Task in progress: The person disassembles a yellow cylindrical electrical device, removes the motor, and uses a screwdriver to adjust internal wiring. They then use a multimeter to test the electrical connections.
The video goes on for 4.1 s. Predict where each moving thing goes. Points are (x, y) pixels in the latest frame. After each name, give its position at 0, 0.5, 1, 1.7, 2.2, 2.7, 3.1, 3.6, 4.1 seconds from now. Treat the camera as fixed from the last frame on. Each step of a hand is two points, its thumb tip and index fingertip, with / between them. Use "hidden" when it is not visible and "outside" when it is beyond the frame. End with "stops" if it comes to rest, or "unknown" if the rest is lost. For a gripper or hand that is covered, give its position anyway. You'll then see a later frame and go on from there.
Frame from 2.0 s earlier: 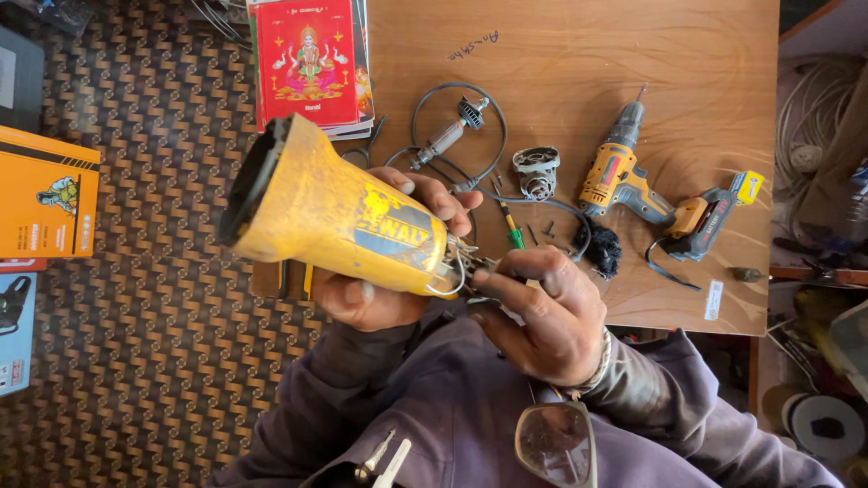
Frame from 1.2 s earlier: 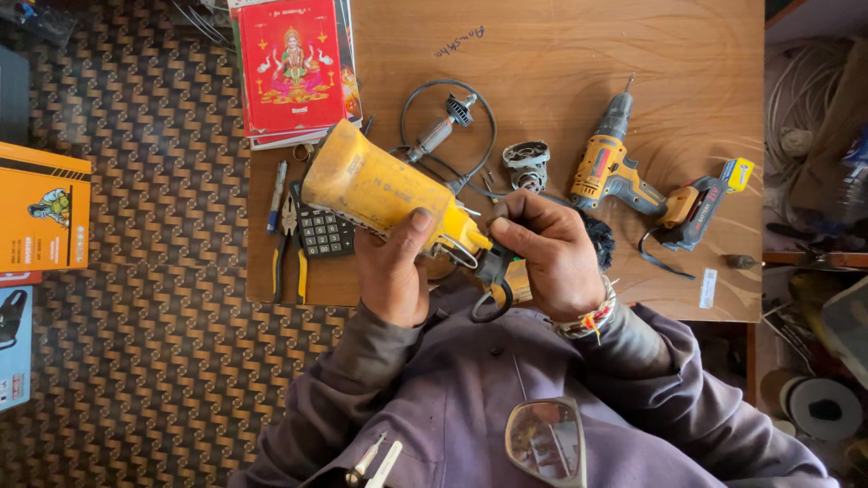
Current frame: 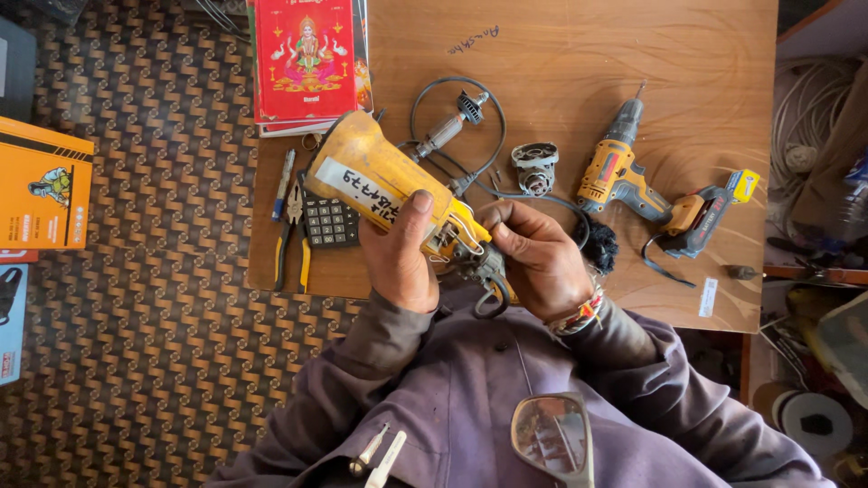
yellow angle grinder motor housing with wiring: (384, 183) (391, 186) (405, 189) (377, 192) (394, 203) (395, 198) (382, 201) (391, 207) (389, 211)
left hand: (421, 200)/(413, 179) (412, 204)/(405, 177) (425, 213)/(415, 185) (375, 192)/(361, 172) (397, 201)/(398, 196) (399, 226)/(387, 192) (392, 209)/(364, 188) (392, 224)/(379, 191) (374, 248)/(390, 177)
right hand: (500, 225)/(485, 222) (513, 234)/(509, 230) (509, 211)/(491, 210) (503, 235)/(499, 214) (520, 229)/(521, 207) (508, 243)/(495, 217) (504, 247)/(500, 204) (519, 216)/(518, 211) (540, 219)/(536, 214)

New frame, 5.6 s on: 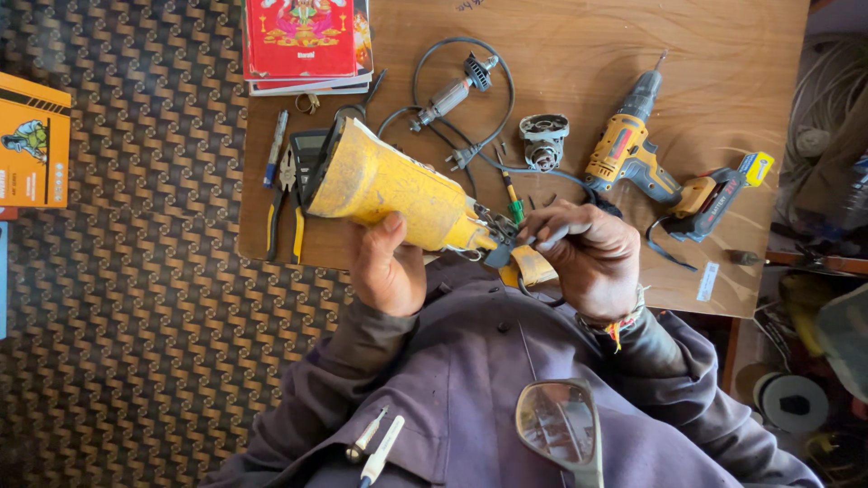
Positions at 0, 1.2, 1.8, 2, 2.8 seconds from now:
yellow angle grinder motor housing with wiring: (391, 190) (428, 199) (449, 206) (443, 194) (374, 229)
left hand: (394, 223)/(374, 169) (370, 236)/(394, 163) (386, 252)/(417, 171) (339, 233)/(409, 174) (351, 228)/(384, 184)
right hand: (532, 247)/(546, 239) (523, 300)/(525, 281) (545, 255)/(557, 250) (542, 306)/(547, 287) (493, 282)/(477, 254)

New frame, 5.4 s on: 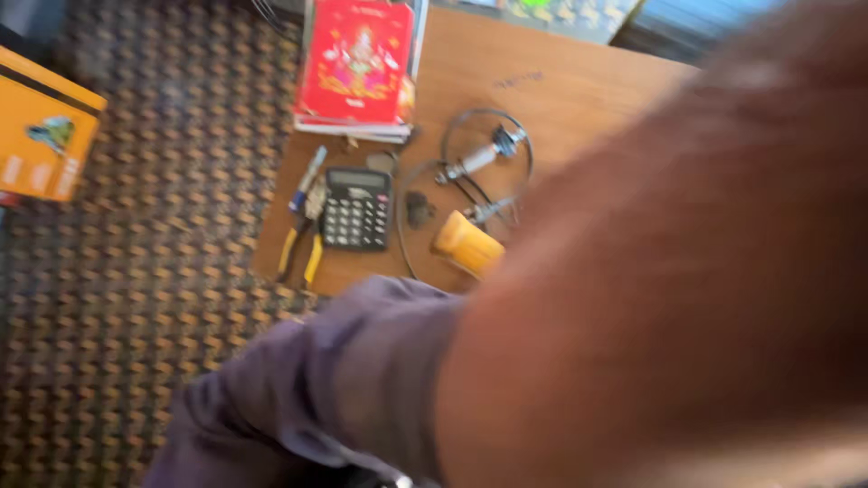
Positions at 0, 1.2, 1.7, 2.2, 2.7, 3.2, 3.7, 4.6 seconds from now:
yellow angle grinder motor housing with wiring: (471, 247) (491, 273) (490, 253) (515, 265) (515, 280) (487, 309) (495, 309) (496, 313)
right hand: (517, 308)/(519, 274) (520, 312)/(531, 259) (568, 369)/(562, 326) (605, 358)/(602, 345) (596, 363)/(631, 353) (605, 339)/(628, 324) (551, 320)/(559, 319) (533, 324)/(538, 321)

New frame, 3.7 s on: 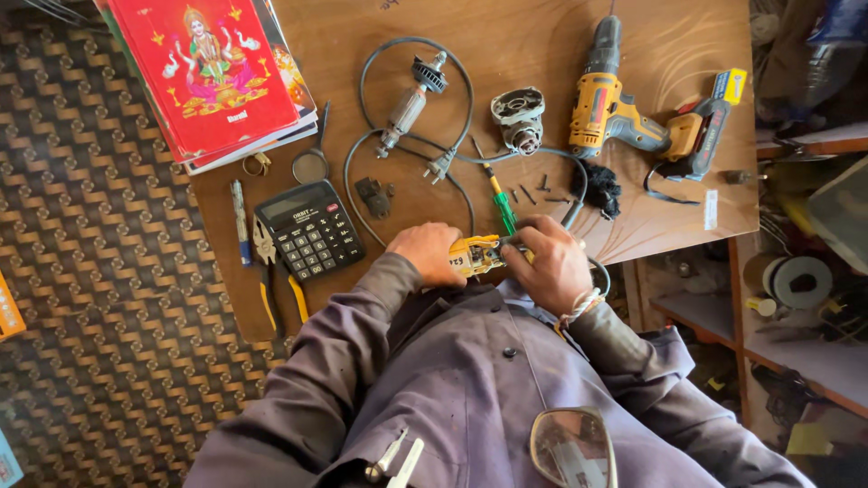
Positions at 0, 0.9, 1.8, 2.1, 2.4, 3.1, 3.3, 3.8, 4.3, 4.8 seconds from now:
yellow tester screwdriver: (385, 458) (385, 458) (385, 458) (385, 458) (362, 464) (291, 484) (521, 151) (502, 272) (484, 285) (473, 281)
right hand: (507, 251)/(513, 244) (490, 248)/(495, 242) (514, 213)/(519, 205) (516, 246)/(505, 229) outside (360, 470)/(358, 433) (578, 162)/(554, 170) (515, 293)/(515, 268) (504, 291)/(493, 270) (498, 290)/(484, 267)

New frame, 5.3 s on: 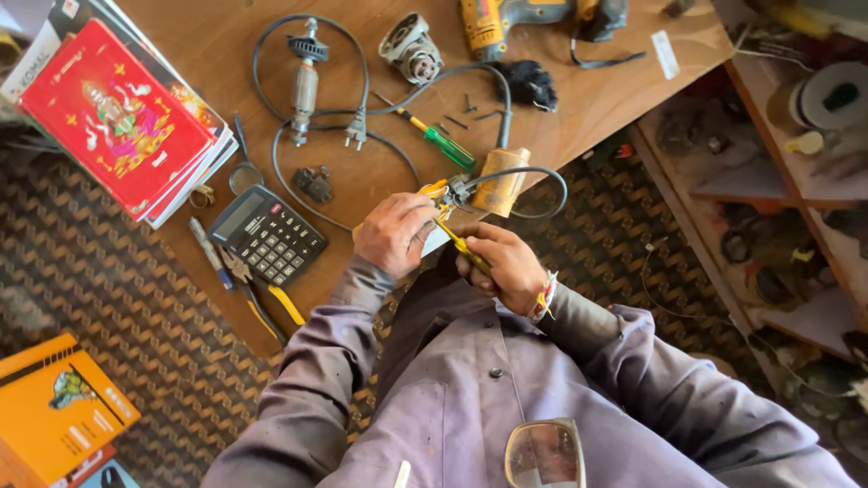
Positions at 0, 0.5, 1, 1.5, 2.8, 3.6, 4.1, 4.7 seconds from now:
yellow angle grinder motor housing with wiring: (407, 217) (368, 286) (253, 328) (280, 311) (391, 262) (389, 261) (391, 258) (389, 252)
left hand: (435, 223)/(435, 213) (420, 219)/(420, 212) (413, 231)/(416, 216) (420, 231)/(419, 219) (393, 180)/(382, 185) (390, 195)/(371, 146) (441, 237)/(435, 190) (440, 229)/(432, 190)
right hand: (470, 240)/(450, 234) (454, 254)/(451, 234) (459, 258)/(455, 244) (454, 254)/(446, 246) (457, 247)/(456, 244) (454, 250)/(457, 240) (462, 249)/(466, 236) (450, 260)/(453, 230)

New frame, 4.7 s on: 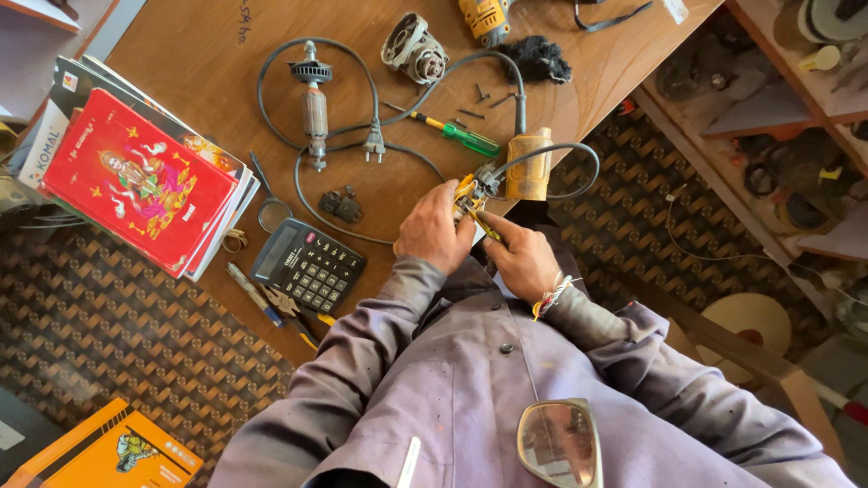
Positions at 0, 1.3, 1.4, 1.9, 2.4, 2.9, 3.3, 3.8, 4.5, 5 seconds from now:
yellow angle grinder motor housing with wiring: (442, 220) (441, 226) (436, 230) (389, 258) (367, 277) (402, 294) (420, 259) stops
yellow tester screwdriver: (491, 233) (485, 231) (483, 232) (497, 214) (506, 224) (530, 248) (574, 315) (577, 382) (562, 372) (606, 354)
left hand: (469, 216)/(453, 181) (471, 218)/(454, 185) (471, 217)/(453, 185) (476, 224)/(451, 204) (458, 229)/(470, 211) (449, 173)/(456, 189) (414, 146)/(418, 153) (389, 178)/(378, 160) (460, 257)/(459, 247) (463, 260)/(463, 252)
right hand: (486, 243)/(481, 215) (480, 239)/(478, 221) (480, 239)/(479, 220) (498, 226)/(502, 204) (501, 235)/(505, 219) (523, 254)/(521, 258) (554, 320)/(562, 315) (559, 388)/(554, 371) (550, 366)/(558, 353) (629, 414)/(631, 411)

